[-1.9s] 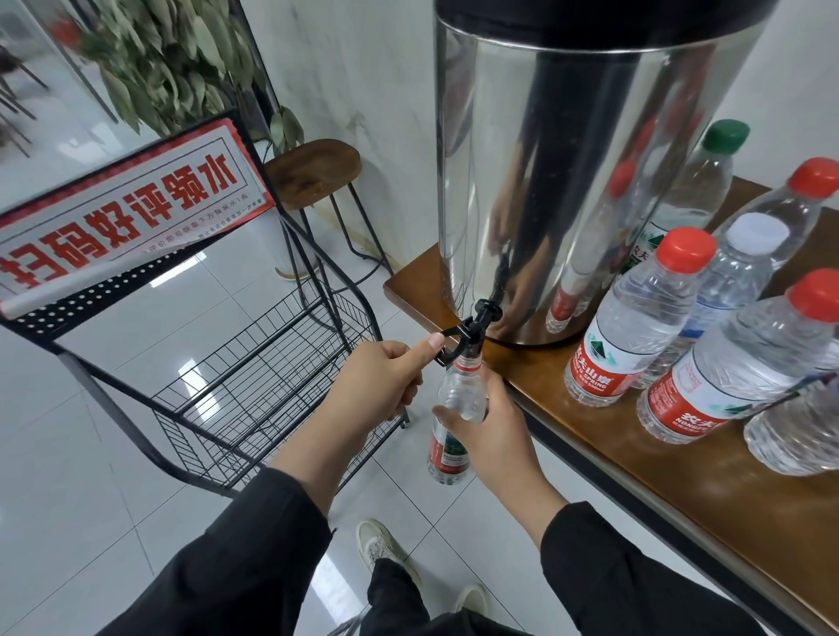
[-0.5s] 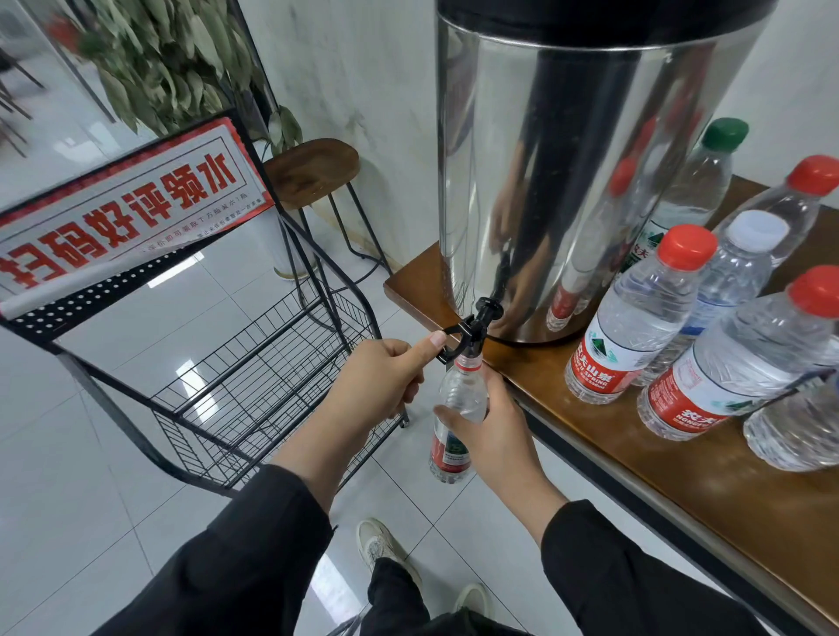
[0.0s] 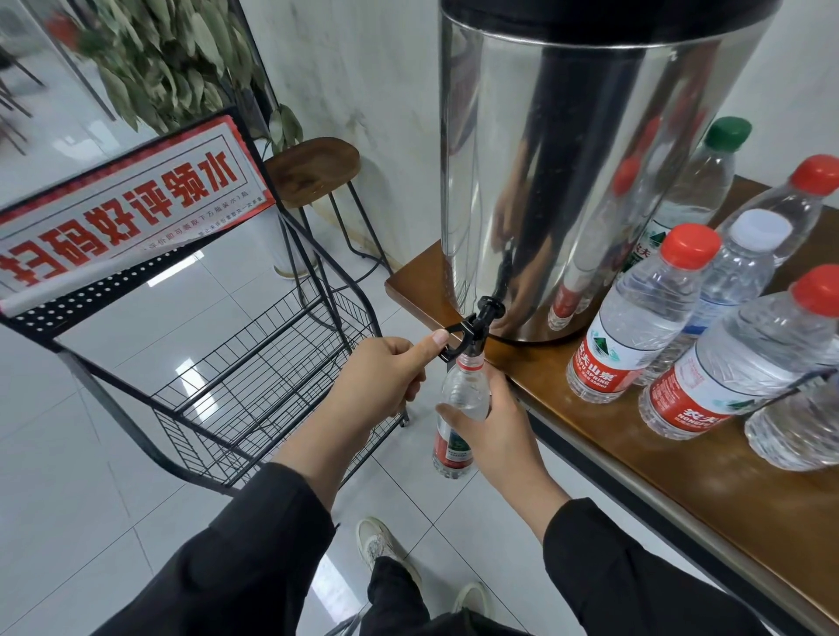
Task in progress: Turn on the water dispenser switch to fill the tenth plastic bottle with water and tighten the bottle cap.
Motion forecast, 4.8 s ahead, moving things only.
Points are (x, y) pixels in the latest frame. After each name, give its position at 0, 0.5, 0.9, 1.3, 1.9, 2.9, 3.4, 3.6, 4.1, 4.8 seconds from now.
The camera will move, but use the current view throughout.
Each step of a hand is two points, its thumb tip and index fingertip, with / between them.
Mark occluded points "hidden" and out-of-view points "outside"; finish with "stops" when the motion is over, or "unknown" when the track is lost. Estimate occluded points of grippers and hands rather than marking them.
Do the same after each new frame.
clear plastic bottle with red label: (460, 416) (462, 414) (462, 414) (461, 414) (460, 414) (460, 413) (463, 413) (464, 413) (464, 416) (508, 462)
black dispenser tap lever: (455, 341) (455, 341) (455, 341) (455, 341) (457, 340) (459, 339) (465, 331) (475, 312) (467, 312) (467, 312)
left hand: (447, 325)/(421, 378) (447, 326)/(419, 377) (447, 326)/(421, 378) (449, 326)/(421, 376) (452, 322)/(439, 370) (459, 320)/(450, 372) (457, 317)/(450, 357) (482, 279)/(467, 332) (409, 321)/(418, 338) (558, 426)/(536, 364)
right hand: (436, 403)/(472, 356) (436, 403)/(471, 358) (437, 403)/(473, 357) (436, 404)/(474, 358) (435, 405)/(471, 359) (437, 405)/(472, 359) (441, 405)/(470, 360) (441, 406)/(468, 361) (435, 416)/(469, 368) (470, 477)/(499, 408)

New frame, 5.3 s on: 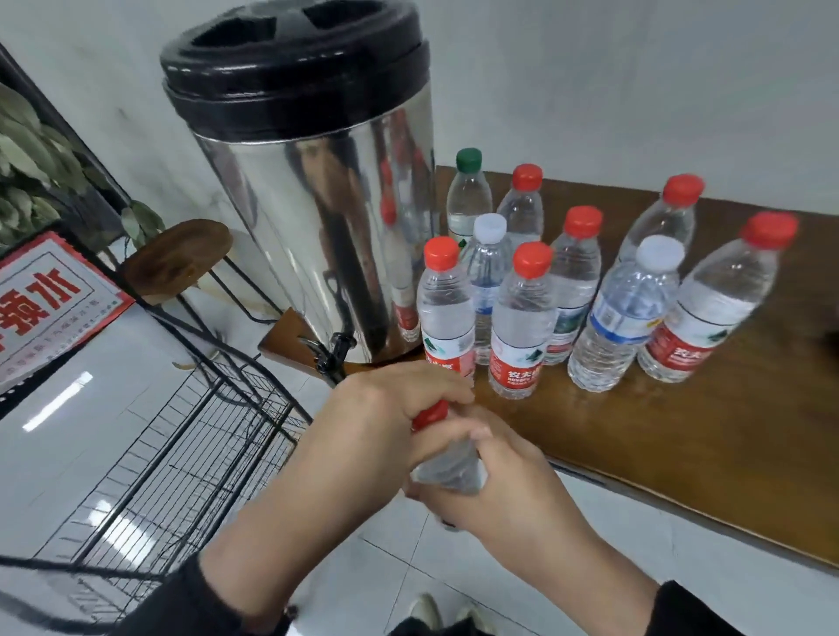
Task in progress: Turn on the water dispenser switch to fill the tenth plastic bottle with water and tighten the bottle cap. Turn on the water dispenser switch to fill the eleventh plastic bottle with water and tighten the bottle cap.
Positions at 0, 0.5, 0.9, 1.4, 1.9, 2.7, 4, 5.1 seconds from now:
clear plastic bottle with red label: (448, 466) (588, 443) (786, 432) outside outside outside outside hidden
red bottle cap: (429, 414) (616, 361) outside outside outside hidden outside hidden
red bottle cap: hidden outside outside outside outside outside outside (513, 454)
left hand: (482, 423)/(476, 399) (670, 399)/(671, 355) outside outside outside outside outside (571, 634)/(483, 513)
right hand: (409, 493)/(432, 426) (542, 452)/(587, 380) (735, 422)/(790, 348) outside outside outside outside (536, 475)/(475, 510)

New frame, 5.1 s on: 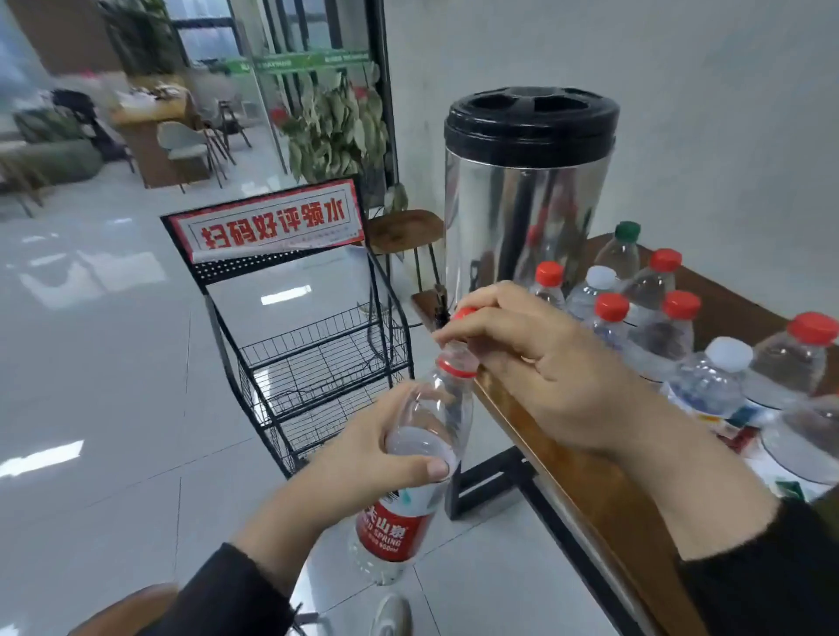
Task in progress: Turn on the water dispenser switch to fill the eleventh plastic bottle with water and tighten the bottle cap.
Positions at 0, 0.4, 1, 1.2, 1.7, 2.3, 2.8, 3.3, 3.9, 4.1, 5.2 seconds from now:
clear plastic bottle with red label: (413, 475) (393, 404) (434, 377) (433, 372) (426, 368) (429, 379) (427, 379) (430, 382) stops
red bottle cap: (464, 316) (447, 342) (417, 302) (416, 297) (420, 351) (480, 380) (468, 367) (462, 353) (460, 351) (463, 352) (459, 345)
black dispenser tap lever: (440, 307) (440, 307) (440, 301) (438, 301) (434, 332) stops
left hand: (451, 465)/(452, 395) (413, 410)/(400, 371) (440, 389)/(435, 356) (441, 387)/(435, 352) (439, 375)/(437, 345) (438, 385)/(439, 353) (442, 385)/(441, 347) (440, 386)/(442, 357) stops
right hand: (473, 345)/(436, 334) (448, 312)/(449, 346) (429, 277)/(410, 305) (426, 282)/(411, 296) (424, 331)/(412, 347) (488, 368)/(474, 377) (476, 357)/(464, 351) (472, 334)/(455, 354) (468, 338)/(453, 348) (481, 334)/(456, 350) (470, 331)/(456, 350)

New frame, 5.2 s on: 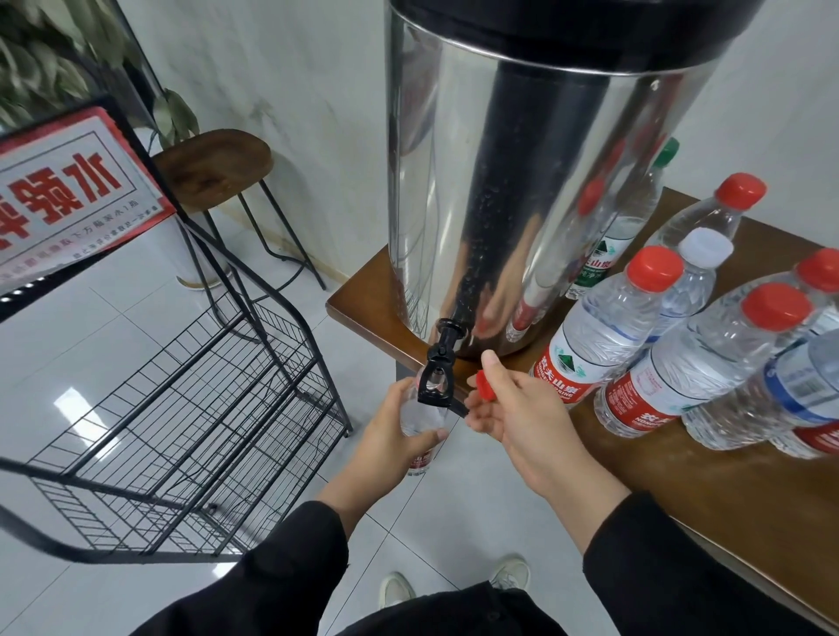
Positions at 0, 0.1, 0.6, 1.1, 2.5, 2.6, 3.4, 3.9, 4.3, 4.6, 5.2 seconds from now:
right hand: (485, 355)/(468, 384) (486, 352)/(475, 390) (465, 389)/(473, 383) (471, 391)/(477, 366) (471, 393)/(479, 370) stops

